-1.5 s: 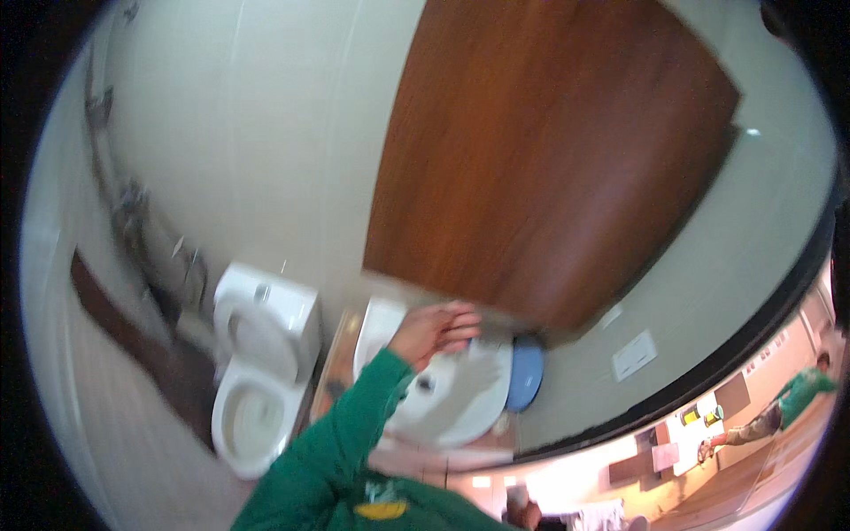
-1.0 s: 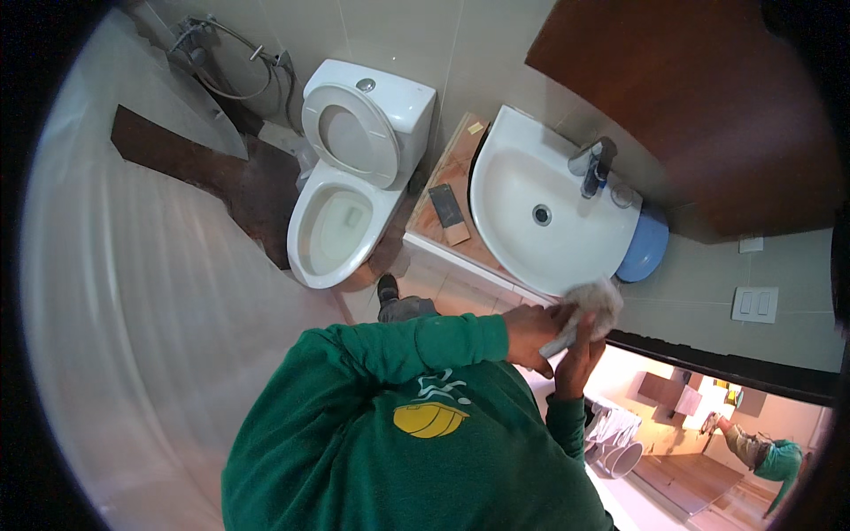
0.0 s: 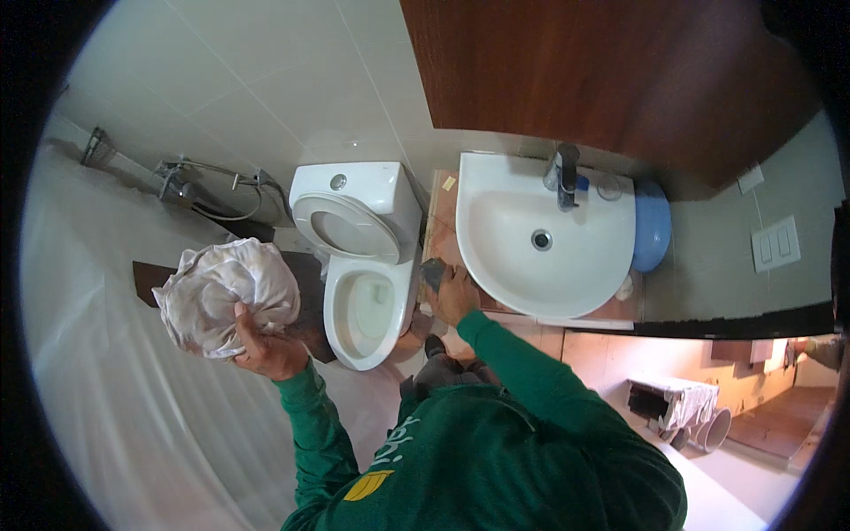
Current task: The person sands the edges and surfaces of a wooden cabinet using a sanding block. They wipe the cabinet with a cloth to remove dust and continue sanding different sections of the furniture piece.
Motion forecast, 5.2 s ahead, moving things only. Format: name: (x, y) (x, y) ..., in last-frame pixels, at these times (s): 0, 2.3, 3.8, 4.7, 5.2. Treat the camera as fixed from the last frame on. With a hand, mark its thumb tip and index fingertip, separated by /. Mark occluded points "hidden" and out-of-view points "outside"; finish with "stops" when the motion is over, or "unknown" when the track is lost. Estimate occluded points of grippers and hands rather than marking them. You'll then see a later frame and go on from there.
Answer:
brown wooden cabinet door: (604, 73) (604, 73) (604, 73) (754, 44) hidden

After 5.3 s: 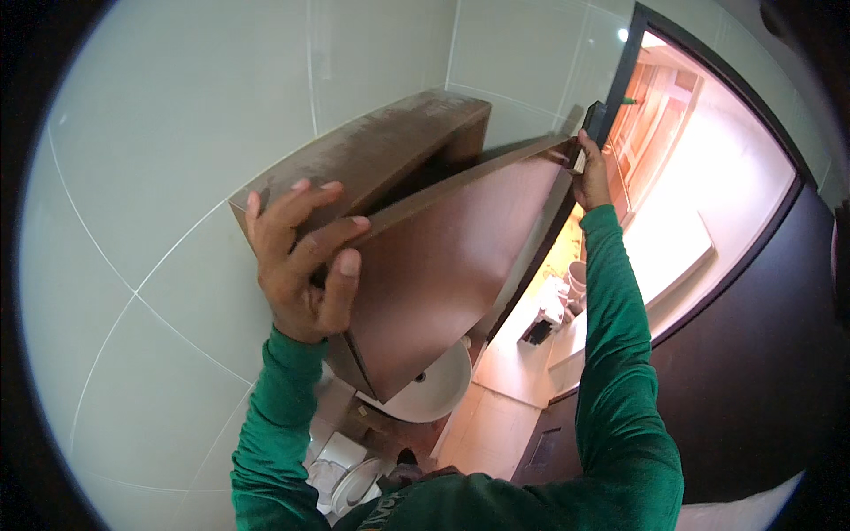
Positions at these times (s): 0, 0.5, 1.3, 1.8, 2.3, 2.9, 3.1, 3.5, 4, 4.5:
wooden sanding block with dark sandpaper: (591, 127) (676, 223) (692, 287) (699, 293) (725, 298) (691, 248) (667, 247) (637, 233) (592, 232) (588, 235)
brown wooden cabinet door: (452, 265) (478, 301) (514, 321) (458, 280) (498, 327) (458, 306) (456, 309) (451, 312) (459, 321) (456, 313)
left hand: (354, 255)/(349, 224) (328, 243)/(337, 223) (416, 264)/(425, 210) (660, 281)/(676, 246) (514, 260)/(495, 220) (328, 260)/(320, 210) (326, 263)/(310, 214) (316, 246)/(302, 198) (347, 259)/(325, 210) (328, 270)/(293, 231)
right hand: (582, 132)/(569, 137) (668, 222)/(657, 211) (691, 283)/(682, 265) (700, 292)/(691, 269) (728, 298)/(719, 272) (667, 267)/(705, 213) (645, 272)/(685, 207) (627, 260)/(653, 188) (585, 265)/(606, 186) (578, 273)/(599, 186)

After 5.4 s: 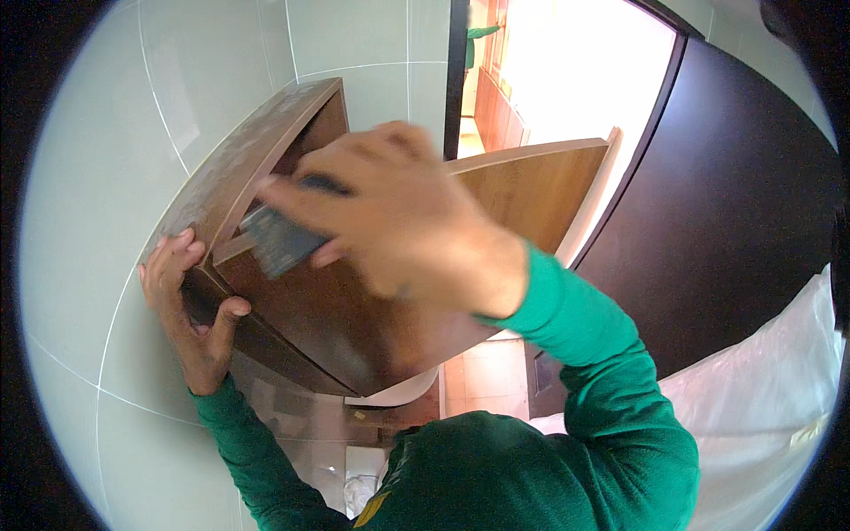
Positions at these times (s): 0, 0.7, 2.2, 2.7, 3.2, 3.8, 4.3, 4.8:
wooden sanding block with dark sandpaper: (290, 228) (335, 226) (370, 186) (258, 251) (548, 133) (344, 188) (263, 219) (557, 145)
left hand: (254, 300)/(194, 237) (264, 282)/(231, 238) (263, 293)/(181, 215) (260, 305)/(162, 211) (255, 285)/(221, 237) (271, 293)/(175, 220) (269, 298)/(178, 221) (448, 321)/(426, 229)
right hand: (326, 254)/(272, 195) (358, 256)/(316, 187) (394, 234)/(355, 148) (287, 284)/(229, 219) (565, 162)/(527, 113) (350, 182)/(339, 184) (258, 228)/(266, 225) (580, 157)/(540, 136)

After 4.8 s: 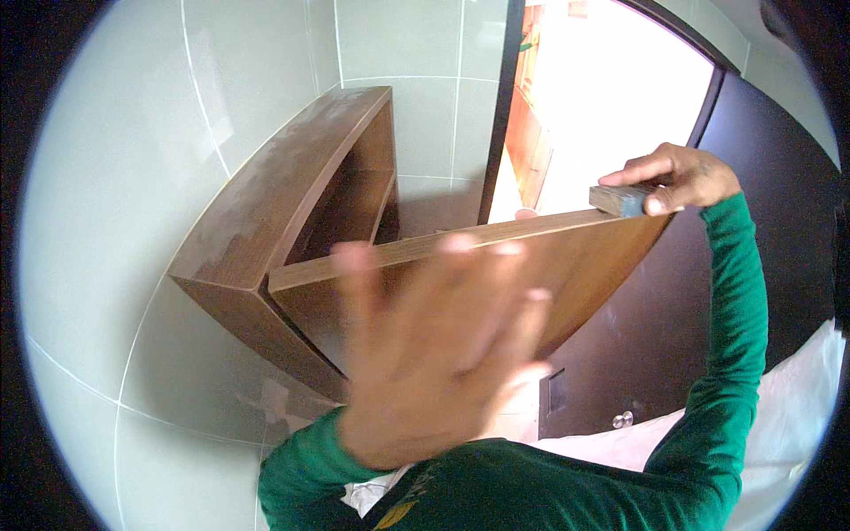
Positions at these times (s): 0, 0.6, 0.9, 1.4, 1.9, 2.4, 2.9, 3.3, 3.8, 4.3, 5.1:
wooden sanding block with dark sandpaper: (624, 200) (584, 221) (495, 233) (689, 242) (574, 236) (600, 240) (698, 247) (500, 236) (591, 263) (317, 228) (292, 228)
left hand: (522, 371)/(523, 289) (390, 227)/(348, 207) (322, 255)/(298, 243) (296, 255)/(268, 237) (296, 261)/(271, 234) (276, 252)/(261, 232) (261, 250)/(248, 228) (328, 273)/(283, 233) (371, 313)/(245, 264) (394, 305)/(204, 222) (384, 293)/(218, 208)
right hand: (646, 218)/(606, 187) (611, 229)/(574, 201) (538, 246)/(522, 246) (707, 250)/(684, 234) (618, 244)/(584, 227) (635, 251)/(606, 248) (717, 254)/(695, 236) (550, 253)/(531, 232) (620, 275)/(588, 237) (332, 237)/(334, 223) (338, 235)/(331, 221)

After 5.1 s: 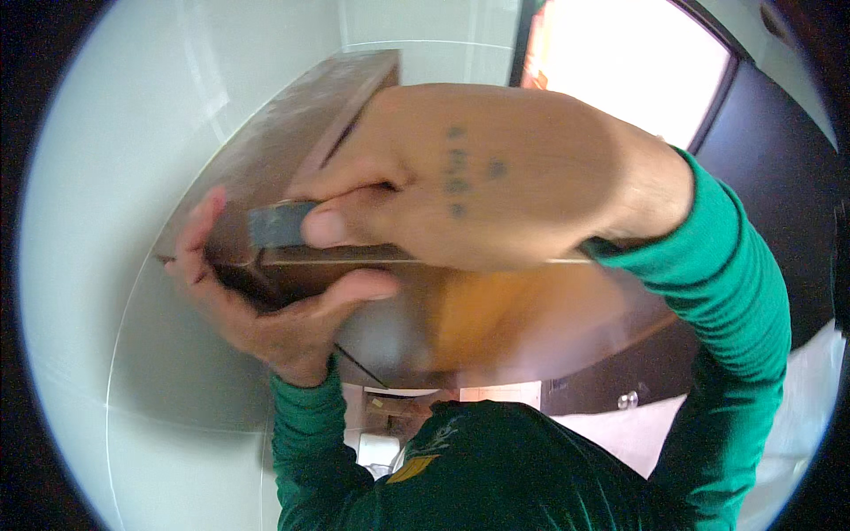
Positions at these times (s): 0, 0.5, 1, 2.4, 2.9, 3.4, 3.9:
wooden sanding block with dark sandpaper: (288, 224) (666, 231) (737, 263) (643, 240) (307, 230) (674, 244) (693, 257)
left hand: (402, 293)/(199, 206) (323, 280)/(263, 217) (264, 259)/(232, 219) (395, 271)/(152, 265) (445, 312)/(160, 277) (372, 306)/(248, 204) (383, 292)/(257, 191)
right hand: (346, 232)/(336, 212) (692, 243)/(655, 217) (758, 281)/(734, 247) (672, 259)/(630, 212) (338, 246)/(336, 228) (704, 257)/(661, 225) (716, 273)/(683, 238)

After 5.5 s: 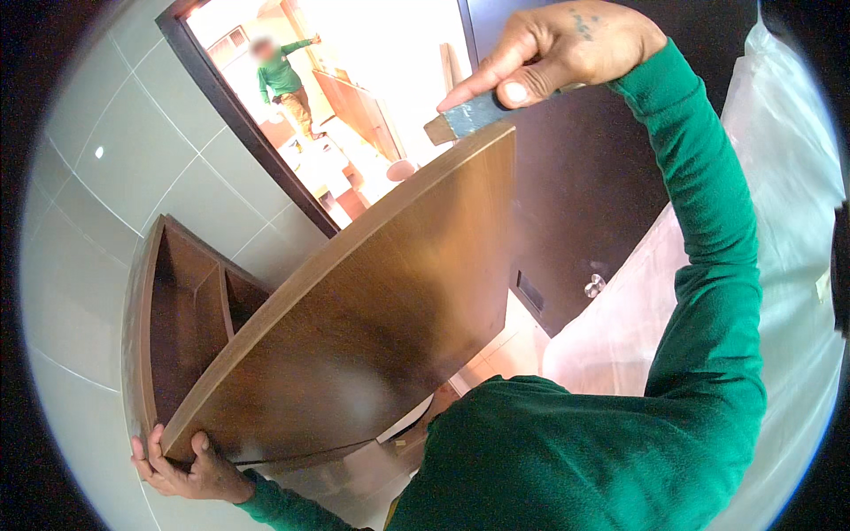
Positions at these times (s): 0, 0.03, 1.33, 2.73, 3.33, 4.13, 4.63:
wooden sanding block with dark sandpaper: (467, 118) (469, 120) (143, 412) (237, 280) (200, 377) (213, 324) (174, 431)
left hand: (196, 429)/(150, 427) (195, 429)/(149, 427) (235, 383)/(131, 467) (266, 357)/(153, 414) (260, 379)/(158, 443) (255, 378)/(155, 441) (219, 384)/(157, 434)
right hand: (504, 105)/(447, 105) (511, 104)/(448, 103) (176, 411)/(114, 407) (277, 289)/(214, 266) (234, 380)/(178, 366) (243, 331)/(194, 309) (191, 424)/(157, 405)

